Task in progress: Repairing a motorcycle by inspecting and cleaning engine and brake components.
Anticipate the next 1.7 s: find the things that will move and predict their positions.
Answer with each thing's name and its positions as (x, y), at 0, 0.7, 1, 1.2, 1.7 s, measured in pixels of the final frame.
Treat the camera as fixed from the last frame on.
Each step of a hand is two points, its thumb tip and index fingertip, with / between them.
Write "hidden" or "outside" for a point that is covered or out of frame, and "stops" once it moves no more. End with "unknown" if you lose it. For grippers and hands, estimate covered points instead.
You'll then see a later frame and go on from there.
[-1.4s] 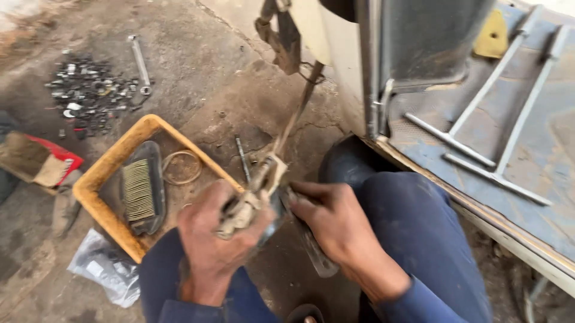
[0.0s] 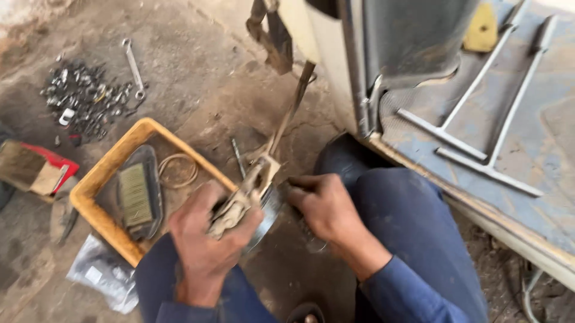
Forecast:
dirty metal brake master cylinder assembly: (248, 197) (249, 186) (252, 188) stops
dark-handled cleaning brush: (304, 223) (295, 231) (297, 230) (285, 250) (285, 253)
left hand: (252, 200)/(227, 207) (259, 182)/(234, 199) (263, 179)/(239, 195) (267, 180)/(241, 193) (270, 182)/(244, 190)
right hand: (289, 190)/(290, 181) (285, 224)/(295, 191) (286, 234)/(292, 195) (280, 242)/(284, 204) (282, 244)/(285, 205)

